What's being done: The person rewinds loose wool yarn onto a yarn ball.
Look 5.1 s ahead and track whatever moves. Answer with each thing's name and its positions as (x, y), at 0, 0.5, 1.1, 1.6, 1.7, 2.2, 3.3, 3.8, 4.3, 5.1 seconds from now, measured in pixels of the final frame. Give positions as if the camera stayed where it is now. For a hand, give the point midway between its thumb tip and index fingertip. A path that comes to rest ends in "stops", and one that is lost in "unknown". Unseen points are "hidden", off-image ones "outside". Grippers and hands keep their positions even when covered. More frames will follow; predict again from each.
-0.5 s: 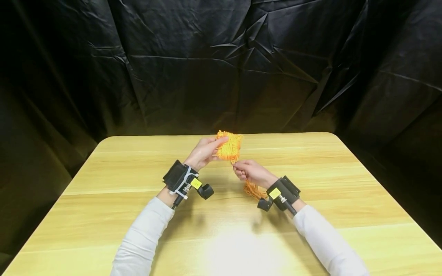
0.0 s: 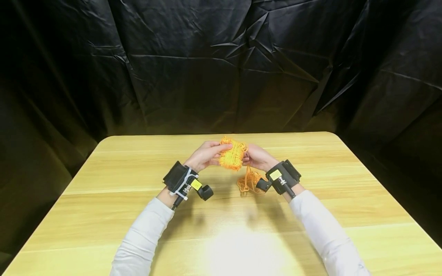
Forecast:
orange yarn ball: (233, 154) (232, 157) (227, 152) (221, 142) (219, 141) (217, 139) (222, 138) (228, 146) (231, 154) (230, 151)
loose orange yarn tangle: (251, 182) (245, 177) (248, 179) (246, 203) (248, 205) (314, 211) (282, 226) (273, 215) (257, 193) (252, 180)
left hand: (227, 148) (228, 150) (222, 144) (212, 136) (210, 135) (208, 132) (214, 130) (223, 139) (226, 146) (226, 143)
right hand: (235, 151) (231, 141) (227, 147) (229, 179) (236, 189) (272, 195) (221, 173) (232, 159) (231, 143) (229, 150)

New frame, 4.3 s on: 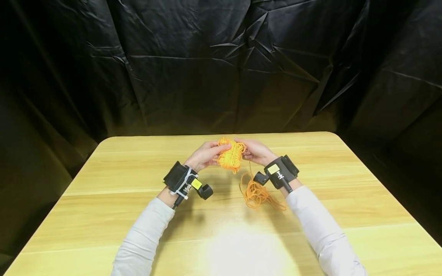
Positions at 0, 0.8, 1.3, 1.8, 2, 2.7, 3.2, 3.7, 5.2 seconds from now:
orange yarn ball: (231, 155) (229, 151) (230, 146) (231, 149) (232, 151) (234, 161) (230, 157) (223, 145) (200, 137)
loose orange yarn tangle: (257, 194) (251, 181) (235, 195) (238, 196) (239, 186) (251, 162) (258, 155) (258, 180) (272, 184)
left hand: (226, 147) (225, 143) (224, 139) (226, 141) (227, 143) (232, 153) (228, 150) (216, 138) (193, 130)
right hand: (230, 143) (228, 151) (222, 175) (230, 169) (233, 161) (238, 142) (234, 136) (228, 163) (328, 150)

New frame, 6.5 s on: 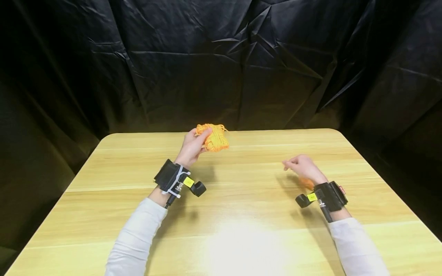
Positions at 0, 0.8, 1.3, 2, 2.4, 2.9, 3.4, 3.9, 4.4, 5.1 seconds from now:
orange yarn ball: (213, 137) (229, 154) (226, 140) (231, 153) (231, 157) (226, 149) (223, 137) (228, 144) (230, 153) (229, 163)
loose orange yarn tangle: (307, 182) (279, 187) (258, 190) (259, 187) (250, 167) (257, 168) (245, 194) (240, 183) (245, 171) (251, 154)
left hand: (206, 129) (225, 144) (219, 132) (228, 146) (228, 150) (220, 140) (214, 129) (224, 136) (228, 145) (229, 156)
right hand: (278, 163) (239, 131) (226, 167) (237, 149) (233, 140) (232, 143) (228, 173) (230, 164) (234, 151) (231, 136)

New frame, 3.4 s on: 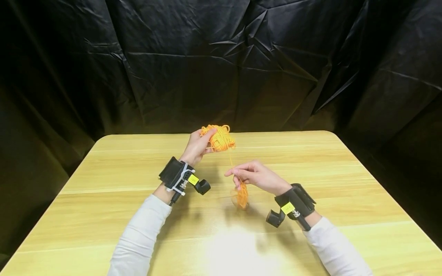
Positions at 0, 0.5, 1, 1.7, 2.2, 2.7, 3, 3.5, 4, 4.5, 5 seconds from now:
orange yarn ball: (220, 138) (225, 146) (227, 154) (226, 164) (214, 157) (212, 154) (219, 153) (226, 157) (230, 162) (231, 156) (230, 147)
loose orange yarn tangle: (242, 195) (237, 185) (242, 173) (248, 155) (279, 154) (282, 169) (284, 177) (273, 190) (271, 183) (240, 185) (238, 205)
left hand: (211, 130) (221, 137) (225, 147) (226, 157) (214, 151) (210, 147) (217, 146) (225, 150) (229, 156) (227, 148) (225, 140)
right hand: (225, 175) (227, 165) (231, 153) (228, 138) (250, 136) unknown

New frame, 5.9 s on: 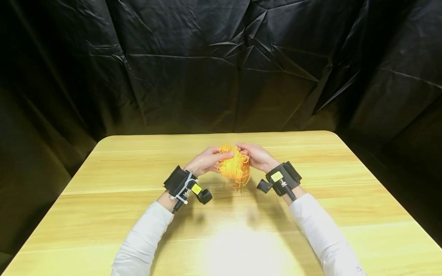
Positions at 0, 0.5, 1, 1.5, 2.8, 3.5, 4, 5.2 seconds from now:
orange yarn ball: (233, 163) (229, 162) (225, 149) (226, 145) (226, 162) (222, 150) (224, 150) (219, 163)
loose orange yarn tangle: (242, 176) (252, 162) (242, 182) (241, 189) (256, 159) (264, 185) (259, 196) (287, 157)
left hand: (229, 156) (227, 155) (221, 143) (220, 138) (226, 156) (214, 141) (217, 140) (217, 159)
right hand: (232, 147) (230, 140) (223, 168) (228, 173) (238, 137) (232, 168) (231, 177) (265, 140)

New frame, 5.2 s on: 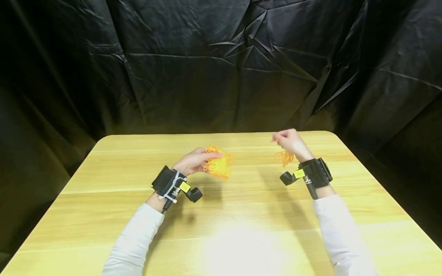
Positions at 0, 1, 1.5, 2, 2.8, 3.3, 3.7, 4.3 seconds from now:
orange yarn ball: (218, 163) (230, 165) (228, 158) (226, 152) (225, 149) (229, 158) (235, 162) (229, 146)
loose orange yarn tangle: (286, 156) (266, 179) (263, 180) (264, 181) (254, 181) (260, 148) (254, 153) (246, 178)
left hand: (217, 158) (227, 160) (224, 151) (221, 144) (218, 144) (224, 152) (228, 157) (219, 143)
right hand: (264, 140) (228, 150) (230, 152) (237, 152) (227, 158) (235, 127) (236, 132) (225, 164)

